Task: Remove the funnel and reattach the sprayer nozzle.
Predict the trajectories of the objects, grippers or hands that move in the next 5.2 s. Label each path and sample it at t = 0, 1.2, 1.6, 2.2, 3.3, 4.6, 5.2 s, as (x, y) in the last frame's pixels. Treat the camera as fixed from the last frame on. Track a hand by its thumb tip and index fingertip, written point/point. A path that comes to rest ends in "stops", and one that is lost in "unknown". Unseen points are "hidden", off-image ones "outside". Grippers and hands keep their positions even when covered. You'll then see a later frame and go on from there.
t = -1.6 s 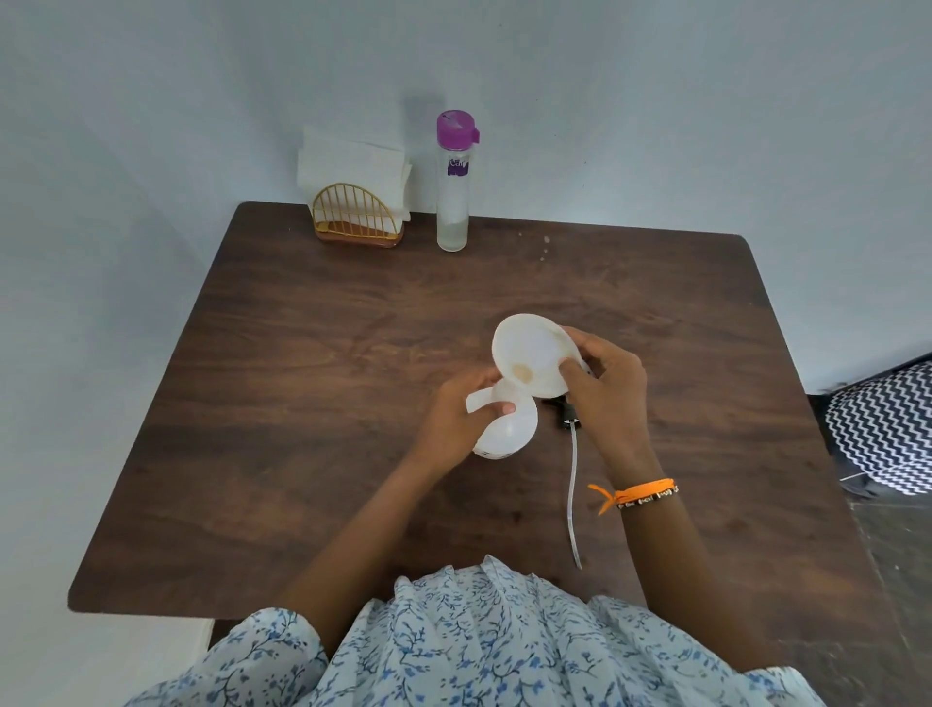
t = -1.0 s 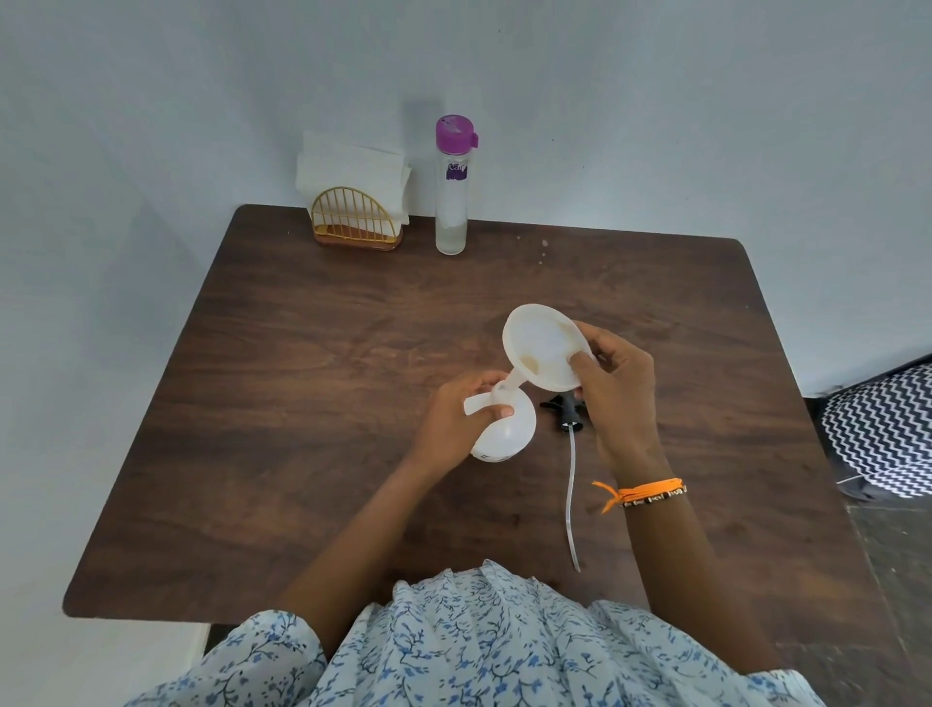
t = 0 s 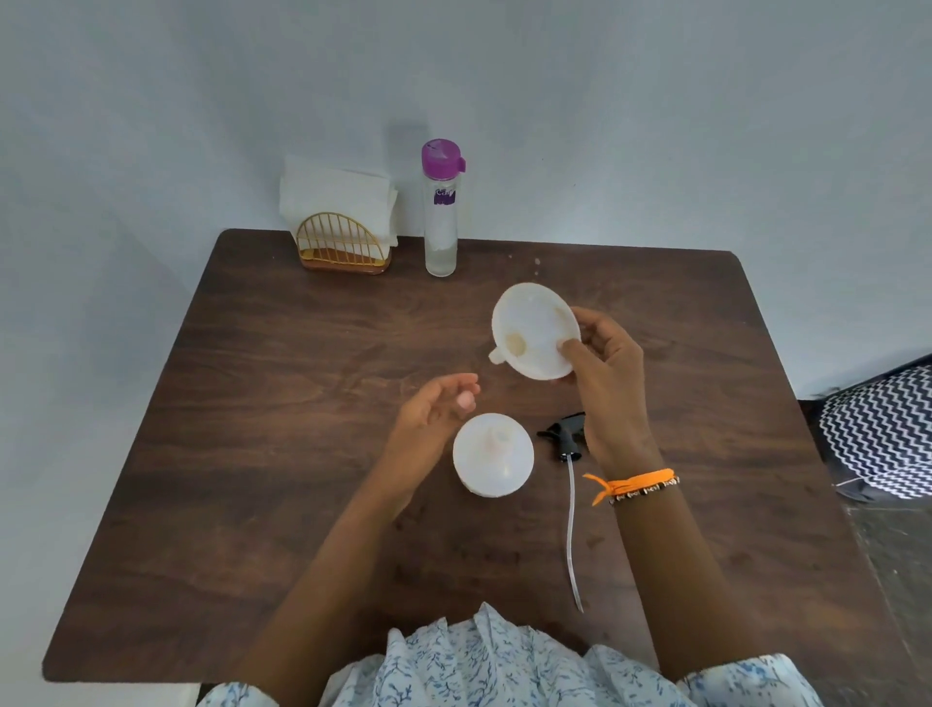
white plastic funnel: (534, 331) (530, 263) stops
black sprayer nozzle with tube: (568, 434) (568, 434) (568, 434) (566, 434) (619, 296) (534, 373) (515, 392)
left hand: (474, 392)/(480, 374) (513, 304)/(522, 302) (508, 311)/(518, 307) (477, 459)/(507, 408) (507, 448)/(518, 423) stops
right hand: (563, 340)/(559, 311) (553, 265)/(551, 254) (557, 283)/(566, 271) (565, 438)/(574, 432) (605, 334)/(643, 308) (518, 421)/(546, 387) (508, 443)/(497, 411)

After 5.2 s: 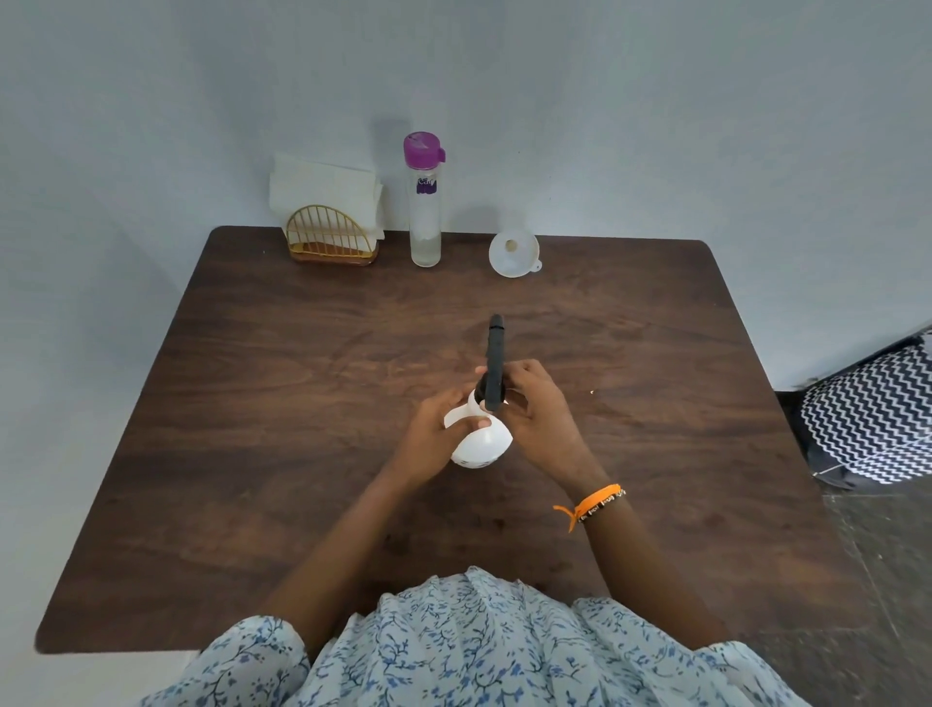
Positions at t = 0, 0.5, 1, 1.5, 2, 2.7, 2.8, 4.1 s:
black sprayer nozzle with tube: (495, 361) (480, 366) (496, 373) (465, 415) (472, 370) (474, 372) (477, 371) (491, 374)
left hand: (489, 416)/(494, 391) (485, 420)/(495, 399) (475, 418)/(490, 394) (465, 419)/(457, 402) (481, 420)/(483, 403) (480, 418)/(492, 403) (476, 420)/(489, 403) (474, 418)/(488, 388)
right hand: (488, 405)/(477, 375) (487, 401)/(474, 387) (460, 406)/(485, 393) (485, 421)/(479, 385) (466, 398)/(472, 376) (467, 404)/(473, 386) (461, 404)/(480, 390) (470, 404)/(479, 382)

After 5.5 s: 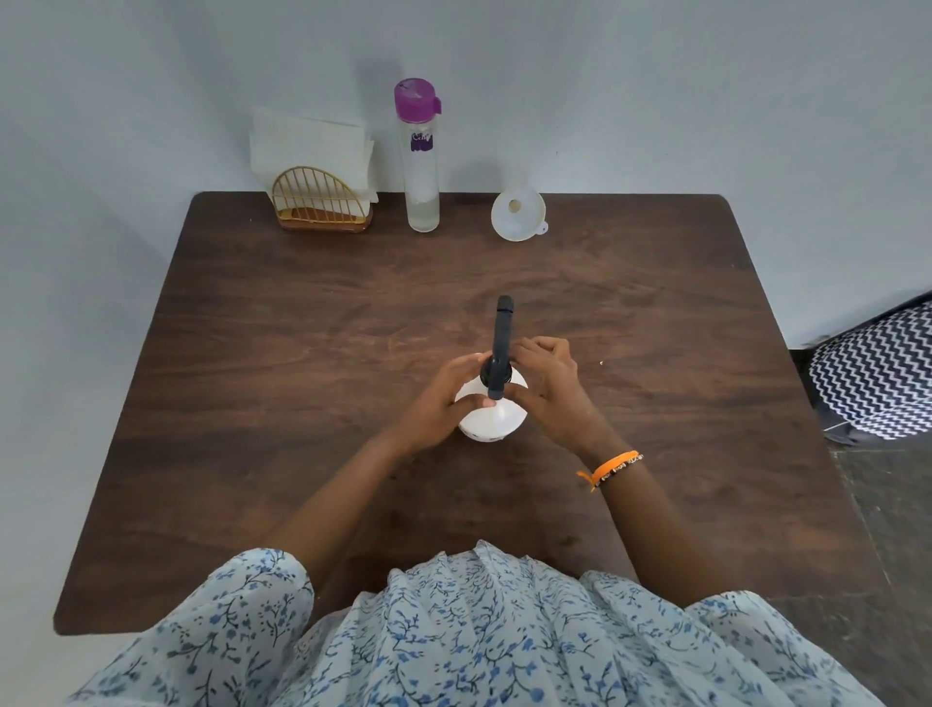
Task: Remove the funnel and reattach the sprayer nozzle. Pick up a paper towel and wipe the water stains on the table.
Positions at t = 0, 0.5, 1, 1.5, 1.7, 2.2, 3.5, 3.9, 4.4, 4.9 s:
white spray bottle: (491, 413) (493, 406) (482, 408) (448, 430) (391, 447) (340, 418) (606, 477) (640, 456) (672, 457) (677, 468)
black sprayer nozzle with tube: (501, 347) (503, 345) (507, 344) (424, 317) (345, 335) (269, 326) (663, 369) (708, 367) (753, 378) (732, 367)
left hand: (492, 402)/(488, 361) (486, 387)/(486, 352) (485, 415)/(486, 362) (376, 403)/(383, 387) (335, 405)/(339, 387) (293, 416)/(296, 398) (559, 418)/(576, 409) (594, 406)/(614, 398) (618, 408)/(637, 402) (619, 406)/(635, 399)
right hand: (495, 378)/(489, 361) (501, 381)/(498, 359) (469, 366)/(502, 321) (411, 332)/(421, 337) (344, 346)/(348, 362) (278, 342)/(294, 360) (634, 364)/(615, 387) (671, 358)/(656, 386) (712, 369)/(697, 391) (686, 364)/(680, 393)

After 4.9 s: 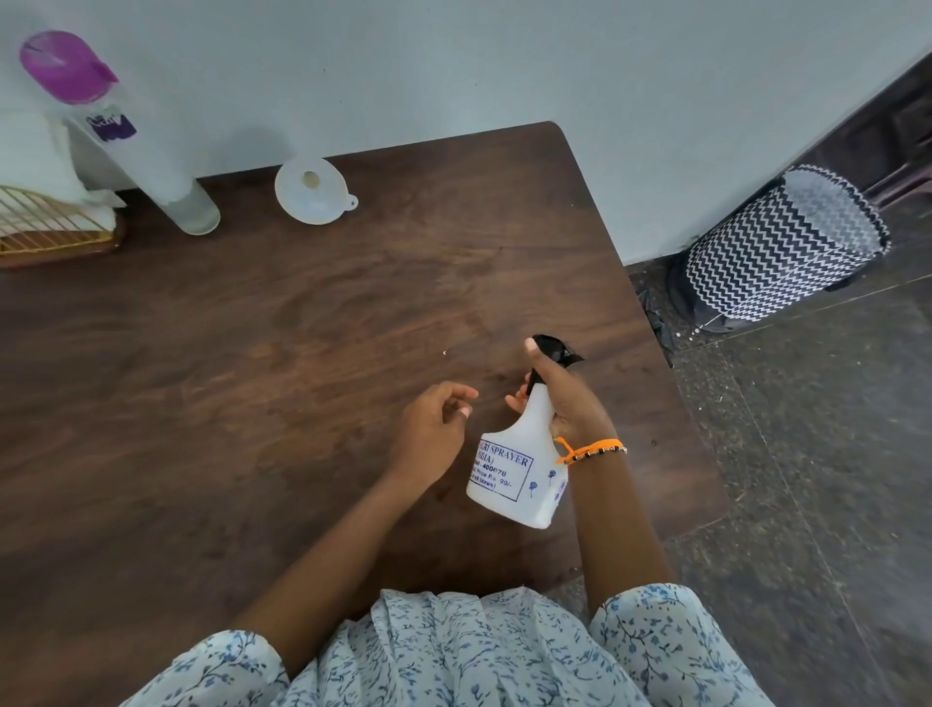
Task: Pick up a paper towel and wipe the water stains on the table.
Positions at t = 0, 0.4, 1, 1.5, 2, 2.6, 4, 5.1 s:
white spray bottle: (520, 468) (509, 453) (450, 235) (430, 175) stops
black sprayer nozzle with tube: (553, 351) (515, 325) (472, 120) (433, 66) (432, 65) (431, 79) stops
left hand: (461, 406)/(477, 394) (447, 392)/(461, 380) (404, 331)/(418, 317) (389, 273)/(398, 257) (384, 258)/(393, 242) (320, 287)/(323, 266) (12, 297)/outside outside
right hand: (523, 343)/(524, 374) (489, 327)/(497, 332) (430, 116)/(456, 159) (407, 110)/(430, 107) (418, 116)/(429, 100) (346, 234)/(349, 227) (54, 220)/(42, 164) outside

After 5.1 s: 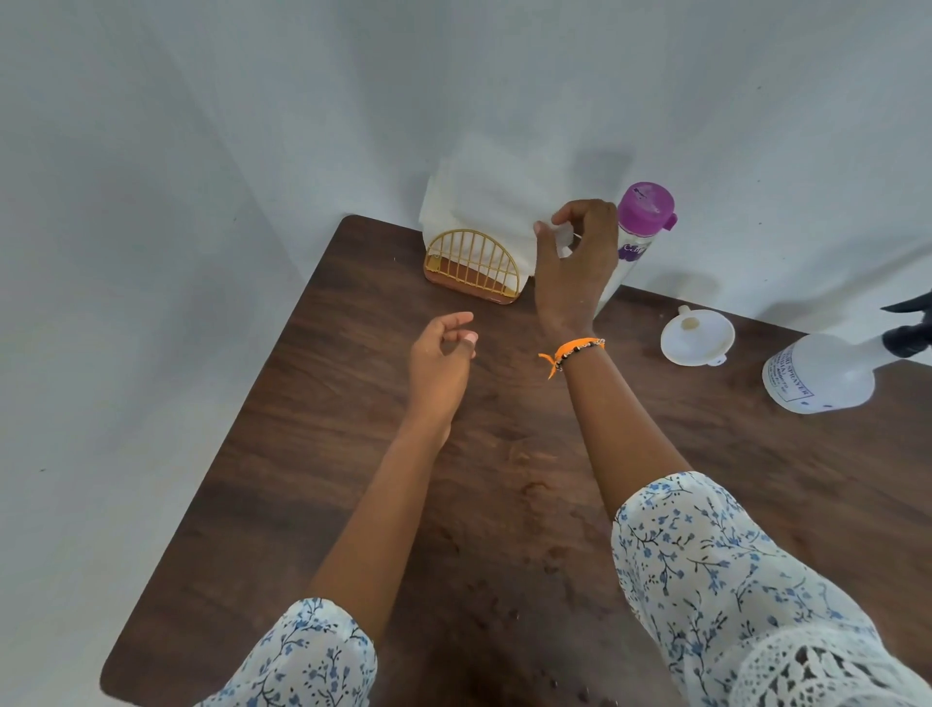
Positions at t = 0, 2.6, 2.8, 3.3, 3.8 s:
folded white paper towel: (502, 197) (459, 363) stops
folded white paper towel: hidden (498, 195) (498, 195) (519, 160) (496, 203)
left hand: (470, 333)/(472, 311) (453, 361)/(446, 349) stops
right hand: (543, 228)/(556, 221) (534, 231)/(565, 206) (530, 227)/(565, 203) (516, 214)/(559, 196) (512, 234)/(555, 210)

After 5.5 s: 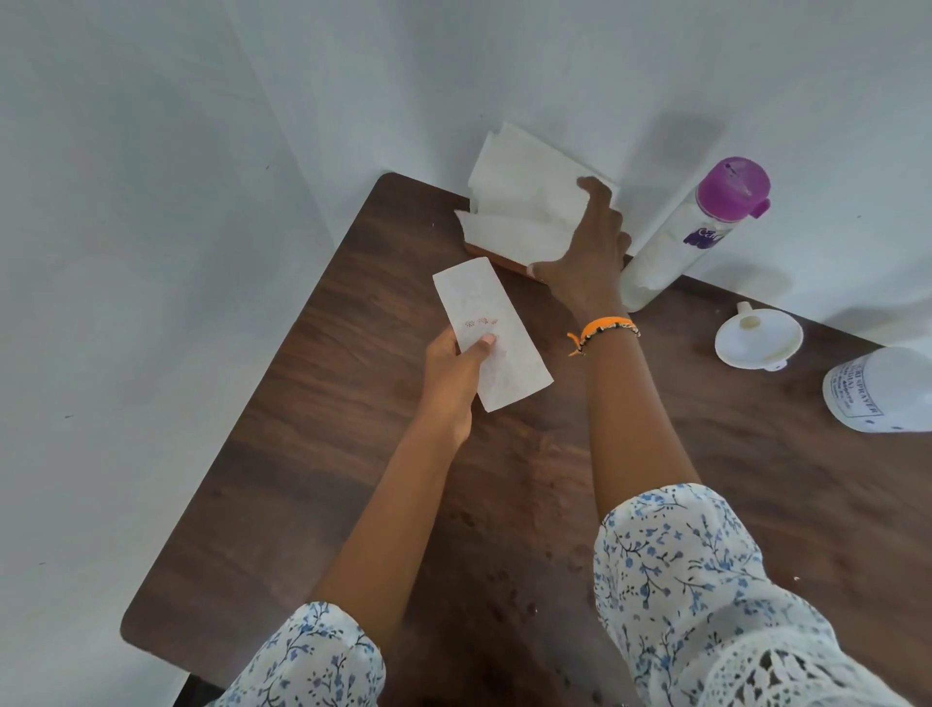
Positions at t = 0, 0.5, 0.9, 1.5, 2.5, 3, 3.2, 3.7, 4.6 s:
folded white paper towel: (492, 334) (489, 339) (491, 338) (498, 342) (495, 343) (503, 344) (498, 342) (491, 397) (461, 456)
folded white paper towel: (517, 236) (511, 219) (548, 155) (527, 178) (513, 172) (503, 187) (508, 186) hidden hidden
left hand: (493, 330)/(488, 315) (488, 337)/(480, 324) (493, 336)/(482, 323) (497, 338)/(490, 325) (498, 341)/(490, 326) (505, 343)/(497, 328) (500, 340)/(489, 326) (494, 389)/(498, 380) (433, 534)/(450, 518)
right hand: (537, 264)/(577, 187) (561, 226)/(560, 219) (610, 210)/(588, 183) (561, 215)/(562, 177) (569, 208)/(545, 188) (552, 218)/(527, 194) (562, 212)/(536, 185) (509, 383)/(515, 366) (483, 486)/(474, 457)

